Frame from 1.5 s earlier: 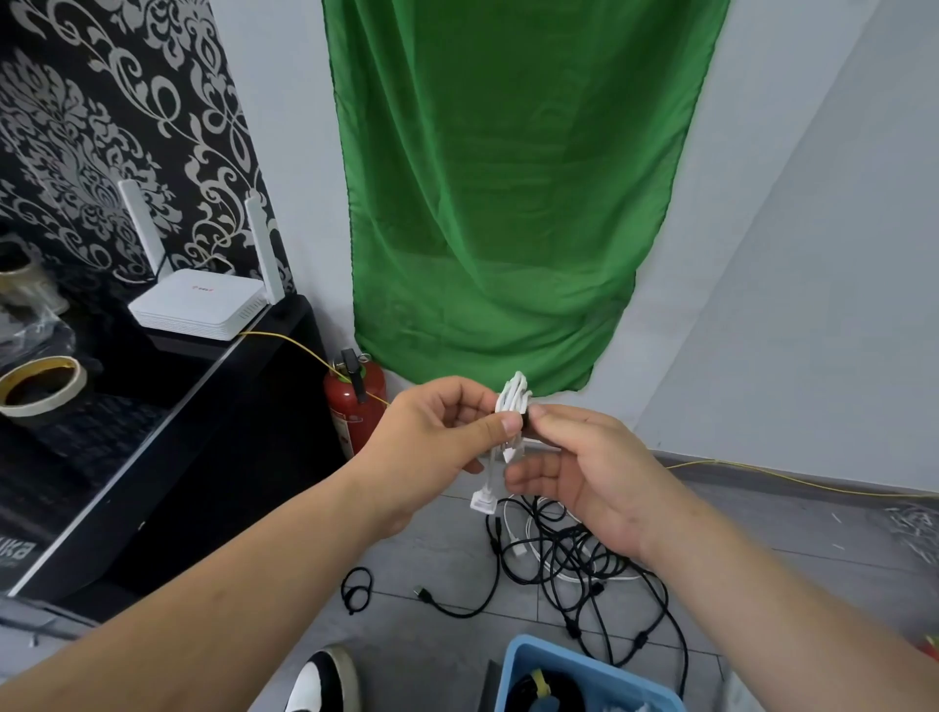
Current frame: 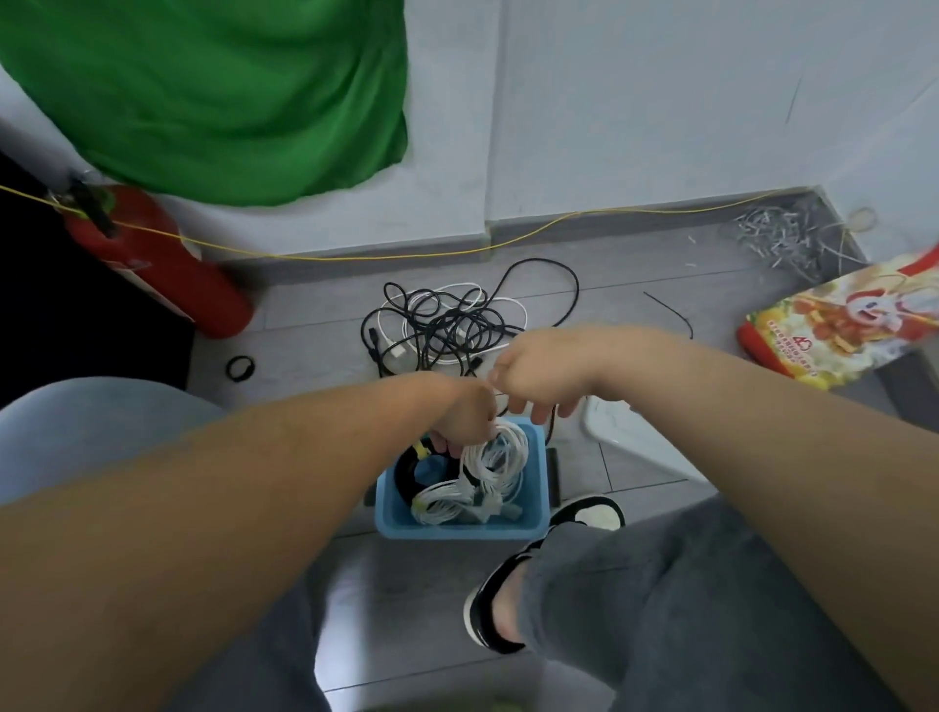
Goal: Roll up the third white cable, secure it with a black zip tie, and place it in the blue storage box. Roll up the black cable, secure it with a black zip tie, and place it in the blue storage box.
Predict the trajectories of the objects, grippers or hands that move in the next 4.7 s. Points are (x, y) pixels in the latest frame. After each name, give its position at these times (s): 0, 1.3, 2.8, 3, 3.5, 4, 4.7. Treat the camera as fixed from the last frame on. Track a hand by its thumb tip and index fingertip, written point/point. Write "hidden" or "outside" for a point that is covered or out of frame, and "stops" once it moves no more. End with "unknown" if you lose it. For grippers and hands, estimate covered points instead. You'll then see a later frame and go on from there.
coiled white cable with black tie: (494, 455) (468, 444) stops
black USB cable: (414, 326) (374, 358) (228, 86) (269, 126) outside (357, 174) (347, 129)
left hand: (487, 429)/(474, 437) (353, 421)/(355, 426) unknown
right hand: (501, 376)/(503, 398) (380, 370)/(373, 380) outside (151, 43)/(116, 20) unknown

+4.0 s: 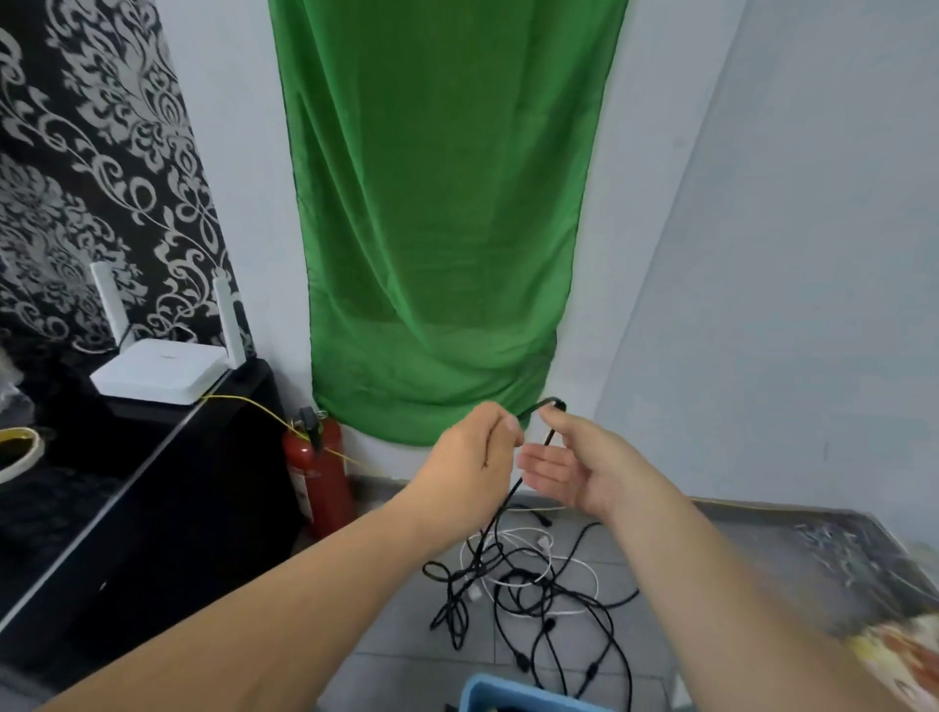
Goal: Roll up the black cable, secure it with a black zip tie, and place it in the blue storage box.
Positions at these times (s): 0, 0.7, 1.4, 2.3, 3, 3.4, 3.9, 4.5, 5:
black USB cable: (525, 467) (526, 434) (555, 408) (515, 375) (564, 481) (520, 440) (515, 437) (554, 472) (505, 494)
left hand: (506, 419)/(513, 446) (518, 458)/(518, 432) (525, 418)/(541, 414) (482, 382)/(483, 393) (525, 557)/(520, 564) (524, 445)/(519, 452) (505, 439)/(508, 497) (528, 497)/(519, 509) (492, 509)/(501, 484)
right hand: (533, 409)/(538, 437) (549, 429)/(522, 443) (590, 418)/(590, 443) (564, 427)/(557, 458) (570, 387)/(556, 377) (538, 440)/(528, 471) (544, 396)/(555, 412) (554, 401)/(550, 423) (513, 472)/(540, 492)

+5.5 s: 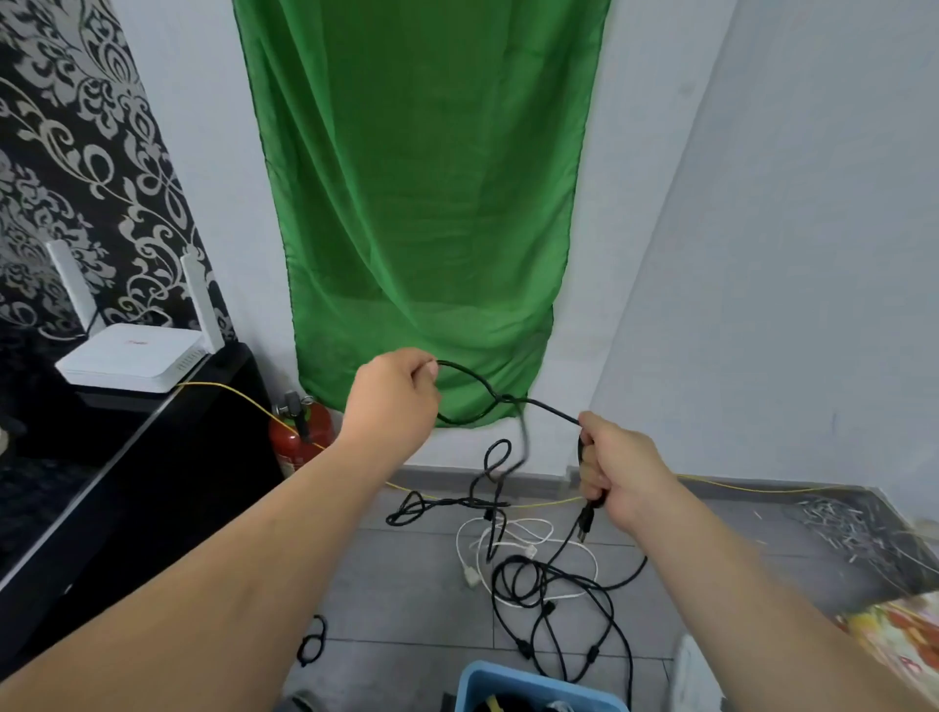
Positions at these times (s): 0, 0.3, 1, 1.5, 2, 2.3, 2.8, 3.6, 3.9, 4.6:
black USB cable: (506, 401) (520, 405) (508, 428) (491, 440) (500, 459) (506, 461) (516, 432) (566, 397) (566, 408) (504, 438)
left hand: (425, 364)/(436, 380) (422, 362)/(433, 375) (488, 423)/(492, 433) (406, 341)/(409, 352) (482, 480)/(471, 427) (481, 411)/(478, 432) (503, 475)/(503, 487) (451, 468)/(465, 471) (525, 461)/(529, 472) (472, 414)/(457, 445)
right hand: (579, 432)/(591, 441) (575, 414)/(590, 430) (527, 417)/(551, 434) (596, 467)/(615, 482) (528, 393)/(551, 428) (510, 402)/(534, 435) (552, 374)/(550, 385) (618, 343)/(602, 352) (559, 353)/(549, 374) (517, 390)/(534, 428)

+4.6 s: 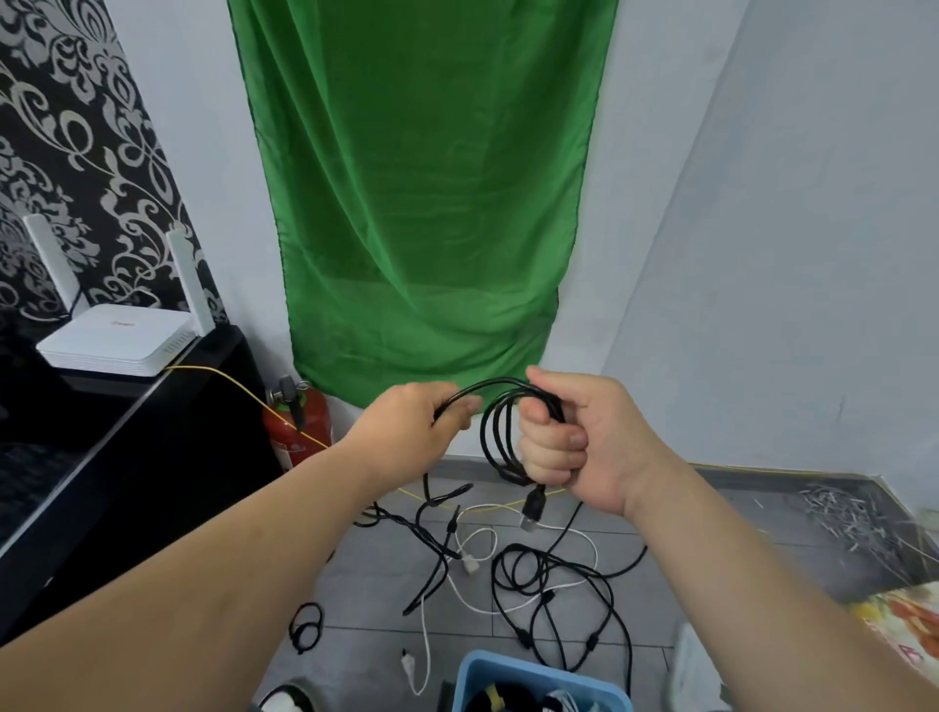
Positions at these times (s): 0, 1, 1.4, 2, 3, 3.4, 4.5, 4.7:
black USB cable: (509, 426) (532, 419) (507, 435) (570, 351) (510, 432) (539, 367) (515, 469) (534, 456)
left hand: (476, 400)/(459, 432) (519, 417)/(505, 421) (481, 399)/(471, 422) (495, 478)/(489, 491) (509, 374)/(476, 429) (508, 443)/(495, 469) (478, 427)/(466, 413) (474, 426)/(464, 422)
right hand: (524, 375)/(543, 415) (523, 385)/(533, 429) (528, 376)/(546, 411) (627, 312)/(619, 332) (527, 372)/(531, 423) (600, 325)/(582, 341) (489, 423)/(526, 463) (519, 409)/(549, 448)

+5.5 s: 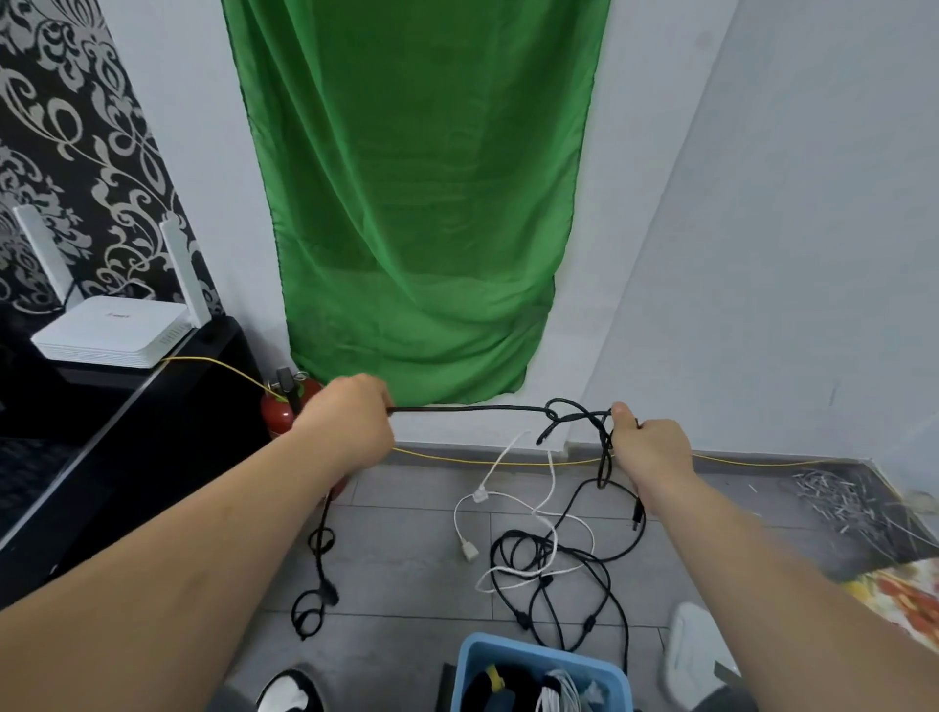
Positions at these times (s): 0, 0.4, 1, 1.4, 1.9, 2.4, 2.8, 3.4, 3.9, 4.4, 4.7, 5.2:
black USB cable: (587, 426) (546, 417) (534, 408) (574, 436) (581, 460) (525, 435) (533, 457) (630, 455) (611, 449) (558, 435) (556, 430) (576, 435)
loose white cable: (521, 514) (521, 514) (521, 514) (515, 466) (494, 452) (421, 619) stops
left hand: (364, 425)/(386, 416) (435, 424)/(437, 382) (478, 392)/(462, 423) (513, 395)/(518, 415) (428, 332)/(451, 331) (498, 404)/(486, 356) (488, 420)/(456, 416) (474, 369)/(417, 391) (431, 364)/(417, 398) (478, 379)/(447, 307) (534, 409)/(526, 330) (486, 388)/(492, 376)
right hand: (621, 404)/(631, 450) (552, 375)/(566, 411) (548, 361)/(574, 401) (581, 402)/(597, 425) (591, 433)/(597, 454) (526, 388)/(558, 425) (527, 407)/(565, 442) (640, 440)/(660, 470) (617, 422)/(638, 444) (563, 386)/(596, 422) (560, 372)/(596, 414) (580, 380)/(619, 415)

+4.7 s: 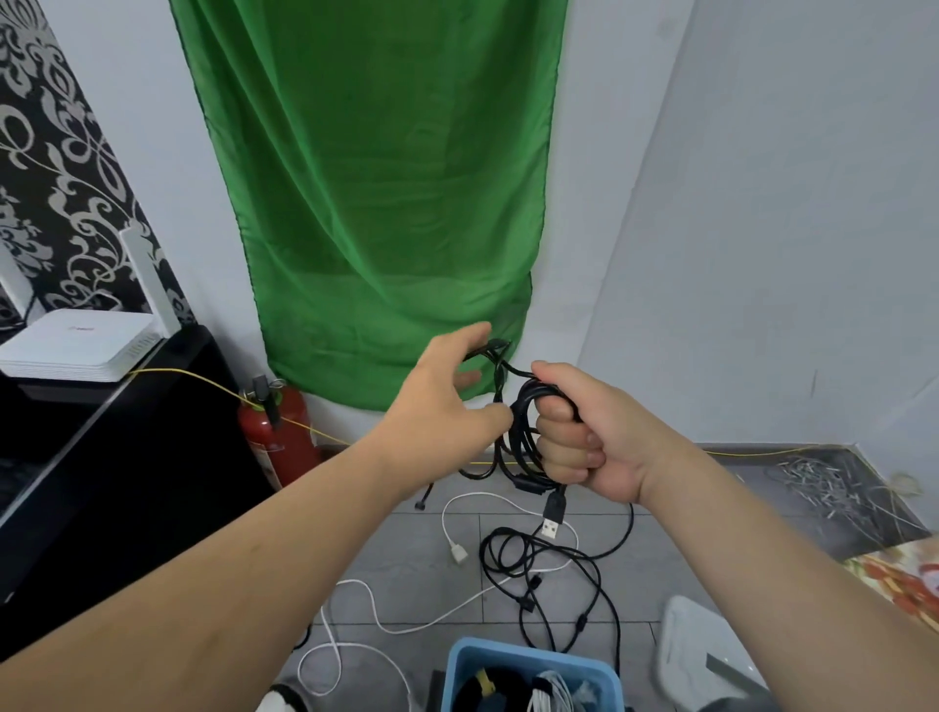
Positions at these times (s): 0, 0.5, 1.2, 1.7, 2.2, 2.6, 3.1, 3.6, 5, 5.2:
black USB cable: (528, 430) (549, 434) (568, 435) (528, 424) (526, 436) (564, 428) (599, 419) (560, 413) (529, 421) (529, 416)
left hand: (505, 410)/(496, 329) (456, 390)/(463, 377) (308, 343)/(309, 340) (447, 416)/(441, 368) (504, 407)/(470, 417) (402, 418)/(400, 418) (385, 422)/(399, 428) (499, 408)/(498, 420) (494, 436)/(484, 446) (477, 415)/(474, 426)
right hand: (531, 371)/(567, 412) (552, 378)/(591, 412) (625, 445)/(638, 480) (536, 376)/(574, 410) (523, 382)/(572, 420) (567, 376)/(608, 408) (624, 393)/(644, 403) (573, 353)/(591, 402) (501, 417)/(536, 412) (499, 414)/(548, 394)

